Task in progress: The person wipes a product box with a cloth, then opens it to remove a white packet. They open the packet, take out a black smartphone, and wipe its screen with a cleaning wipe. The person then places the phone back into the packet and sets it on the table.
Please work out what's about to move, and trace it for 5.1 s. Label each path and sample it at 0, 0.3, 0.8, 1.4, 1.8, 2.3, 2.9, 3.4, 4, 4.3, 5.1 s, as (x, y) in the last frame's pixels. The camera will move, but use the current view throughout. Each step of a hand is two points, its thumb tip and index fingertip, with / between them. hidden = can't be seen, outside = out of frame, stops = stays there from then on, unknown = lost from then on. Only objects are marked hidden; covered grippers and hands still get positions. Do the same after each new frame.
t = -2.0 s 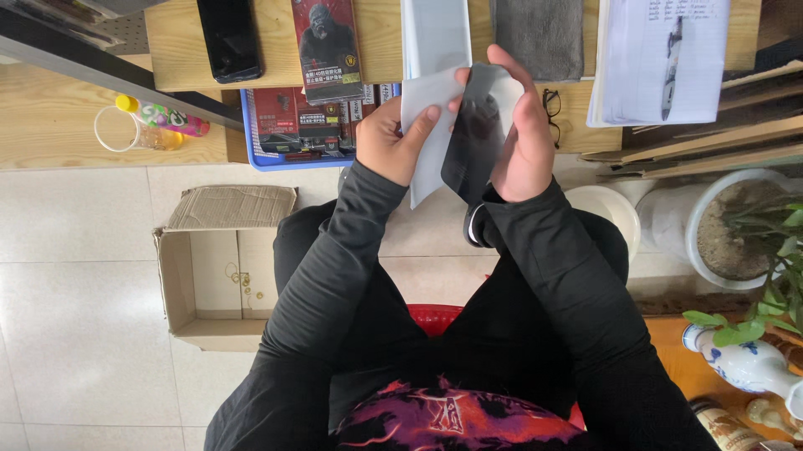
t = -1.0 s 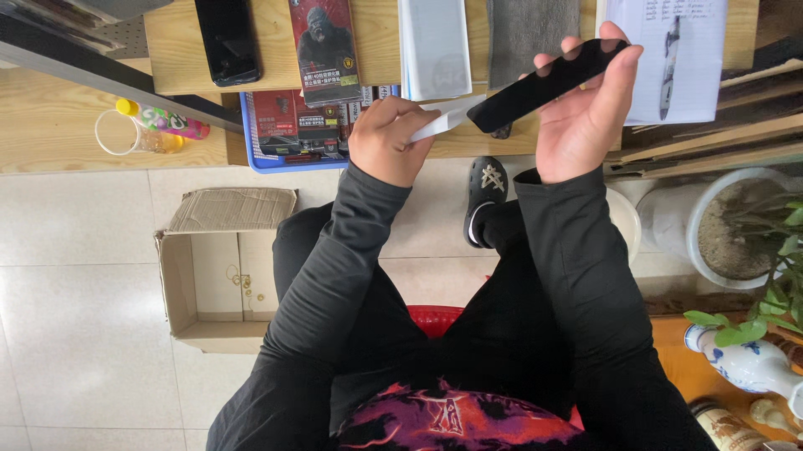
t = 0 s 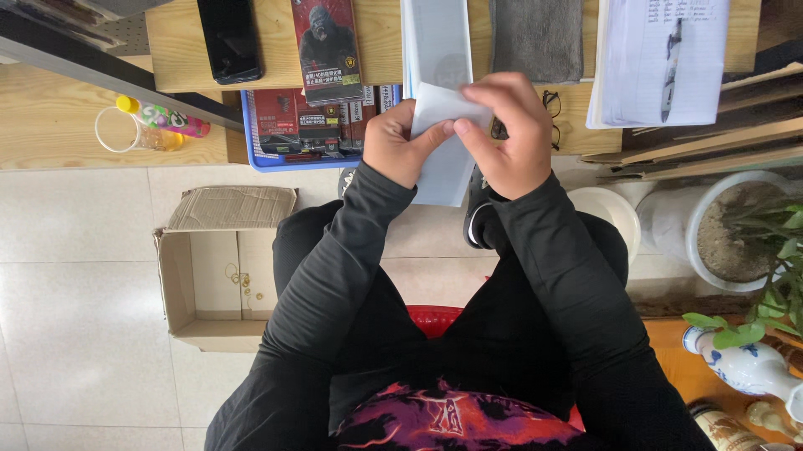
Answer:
white paper sleeve: (443, 143) (412, 117) (416, 100) (473, 138) (444, 165) (414, 94) (326, 41) (325, 27) (319, 35) stops
left hand: (453, 129)/(446, 122) (413, 94)/(407, 81) (400, 89)/(386, 121) (475, 139)/(449, 145) (429, 110)/(425, 142) (386, 86)/(375, 62) (321, 77)/(319, 42) (355, 86)/(314, 39) (360, 76)/(308, 37) (362, 78)/(307, 32) (446, 104)/(409, 81)
right hand: (461, 119)/(466, 98) (428, 182)/(420, 173) (415, 170)/(414, 184) (508, 84)/(489, 107) (469, 98)/(466, 131) (426, 142)/(430, 164) (418, 158)/(420, 146) (420, 167)/(421, 149) (443, 126)/(446, 118) (454, 99)/(463, 86) (448, 90)/(456, 98)

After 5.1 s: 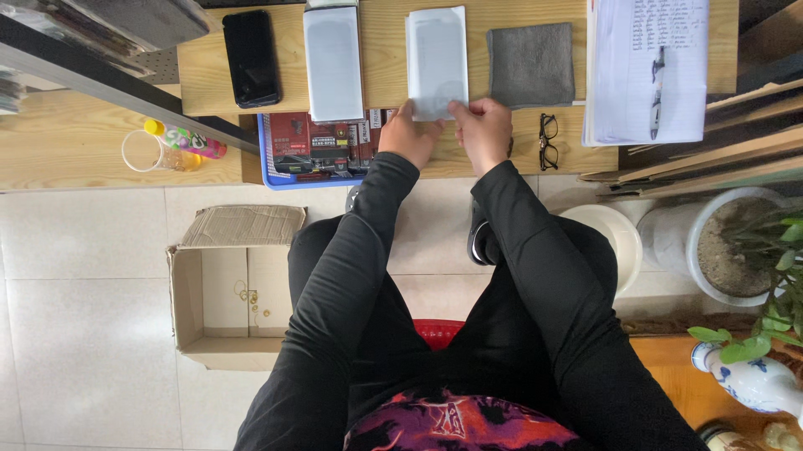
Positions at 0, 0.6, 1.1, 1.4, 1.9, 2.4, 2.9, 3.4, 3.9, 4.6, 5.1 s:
white paper sleeve: (438, 64) (450, 63) (389, 95) (407, 119) (421, 118) (415, 119) (418, 117) (481, 185) (493, 191) (489, 179) (467, 164)
black glass screen protector with eagle logo: hidden hidden hidden hidden (417, 41) (405, 42) (406, 37) (495, 110) (515, 113) (515, 115) (467, 159)
left hand: (449, 125)/(414, 105) (434, 116)/(402, 97) (342, 77)/(415, 53) (354, 94)/(444, 90) (372, 93)/(462, 102) (391, 112)/(428, 104) (391, 99)/(451, 97) (467, 172)/(497, 170) (478, 183)/(506, 180) (462, 150)/(517, 154) (441, 144)/(490, 147)
right hand: (450, 112)/(458, 119) (482, 106)/(475, 114) (430, 148)/(430, 168) (418, 173)/(419, 188) (418, 165)/(418, 164) (423, 186)/(418, 178) (427, 180)/(424, 172) (534, 124)/(471, 85) (574, 105)/(506, 67) (588, 65)/(533, 45) (509, 95)/(465, 99)

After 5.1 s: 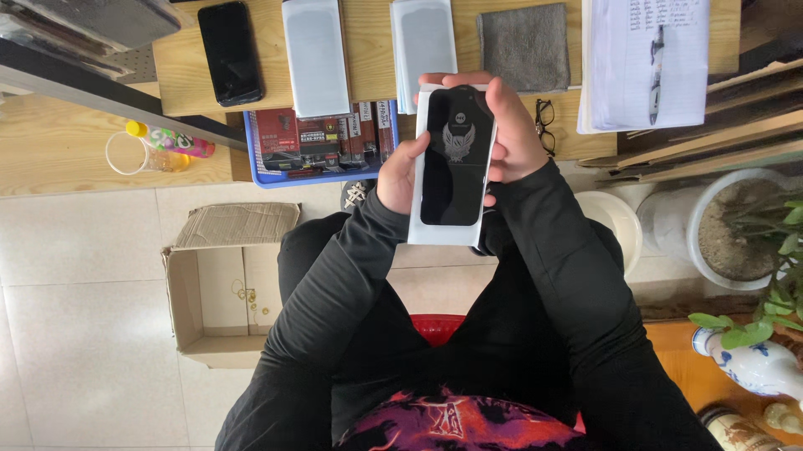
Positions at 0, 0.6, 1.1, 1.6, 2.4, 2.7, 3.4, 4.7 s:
white paper sleeve: (450, 167) (431, 150) (412, 136) (366, 119) (397, 133) (367, 121) (423, 152) (429, 152)
black glass screen protector with eagle logo: (455, 155) (439, 144) (416, 131) (368, 114) (401, 130) (371, 117) (429, 149) (435, 151)
left hand: (429, 139)/(480, 141) (409, 128)/(462, 119) (385, 108)/(445, 107) (326, 92)/(397, 82) (367, 98)/(426, 87) (329, 89)/(394, 80) (405, 119)/(447, 110) (405, 123)/(420, 110)
right hand: (497, 87)/(450, 92) (478, 137)/(461, 72) (438, 178)/(409, 120) (405, 243)/(366, 188) (421, 206)/(390, 143) (391, 246)/(357, 195) (449, 182)/(416, 118) (446, 186)/(411, 125)

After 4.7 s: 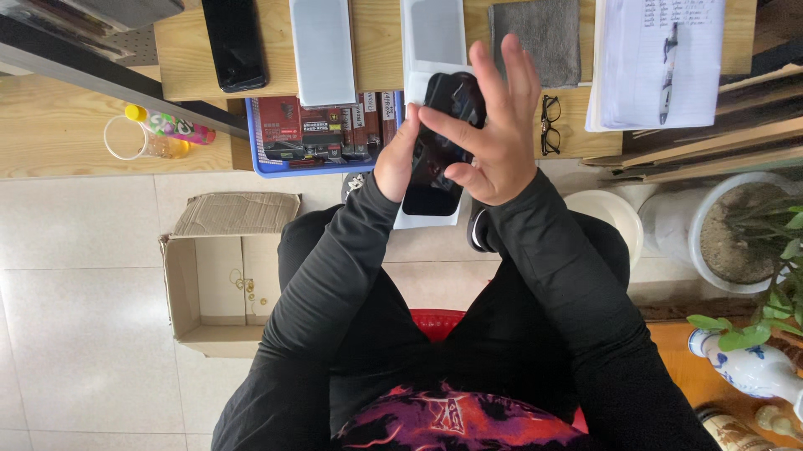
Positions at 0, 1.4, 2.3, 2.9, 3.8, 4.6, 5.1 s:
white paper sleeve: (437, 145) (423, 133) (354, 97) (348, 95) (344, 99) (366, 102) (424, 138)
black glass screen protector with eagle logo: (443, 145) (430, 132) (362, 96) (355, 90) (348, 92) (396, 109) (442, 144)
left hand: (414, 115)/(428, 103) (396, 98)/(446, 88) (310, 74)/(369, 46) (302, 73)/(353, 42) (289, 75)/(341, 42) (376, 87)/(397, 71) (455, 153)/(448, 74)
right hand: (455, 182)/(421, 117) (479, 141)/(465, 61) (430, 184)/(404, 126) (408, 229)/(379, 168) (427, 206)/(408, 141) (427, 227)/(389, 167) (473, 170)/(438, 118)

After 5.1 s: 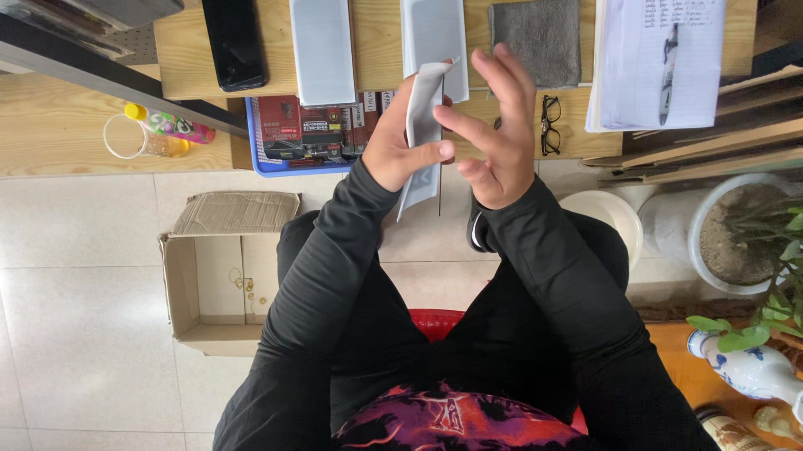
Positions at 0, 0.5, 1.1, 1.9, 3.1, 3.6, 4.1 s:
white paper sleeve: (423, 138) (432, 131) (412, 117) (416, 119) (412, 118) (428, 121) (405, 131)
black glass screen protector with eagle logo: (440, 144) (449, 134) (497, 124) (485, 133) (477, 129) (464, 117) (429, 105)
left hand: (454, 153)/(447, 73) (472, 158)/(442, 64) (436, 115)/(424, 76) (437, 111)/(435, 85) (432, 101)/(428, 90) (466, 139)/(435, 65) (394, 106)/(457, 101)
right hand: (472, 170)/(437, 117) (465, 123)/(474, 61) (549, 80)/(495, 44) (534, 95)/(485, 63) (525, 83)/(480, 57) (483, 106)/(492, 52) (473, 110)/(454, 92)

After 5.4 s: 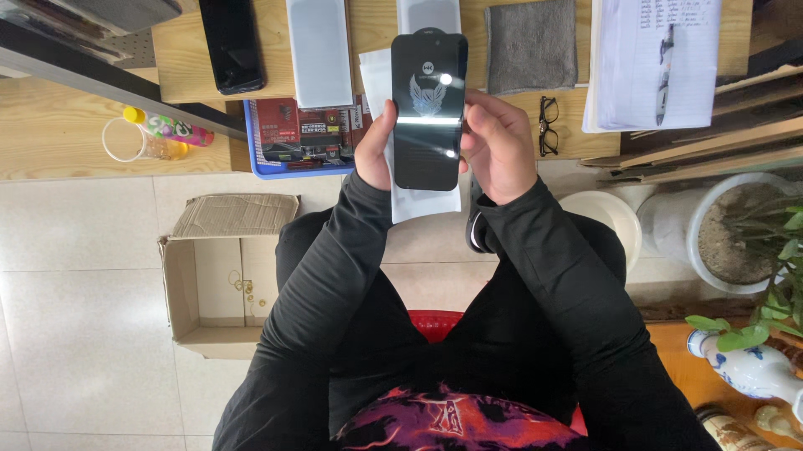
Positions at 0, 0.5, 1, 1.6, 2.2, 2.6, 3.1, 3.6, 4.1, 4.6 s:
white paper sleeve: (408, 137) (409, 140) (412, 142) (448, 129) (451, 134) (438, 160) (446, 138) (447, 133) (438, 136) (435, 159)
black glass screen protector with eagle logo: (428, 110) (432, 118) (441, 121) (499, 113) (498, 145) (485, 147) (543, 84) (523, 86) (494, 101) (442, 104)
left hand: (385, 118)/(419, 103) (392, 125)/(445, 110) (405, 116)/(460, 113) (448, 130)/(454, 117) (452, 143)/(426, 161) (451, 135)/(429, 142) (446, 127)/(446, 129) (445, 127)/(449, 124) (456, 136)/(458, 127) (441, 121)/(441, 118)
right hand: (472, 119)/(453, 121) (461, 111)/(457, 127) (501, 110)/(511, 145) (530, 87)/(553, 30) (515, 124)/(522, 36) (498, 128)/(494, 51) (609, 63)/(582, 39) (587, 63)/(569, 46) (527, 78)/(562, 41) (452, 138)/(446, 100)

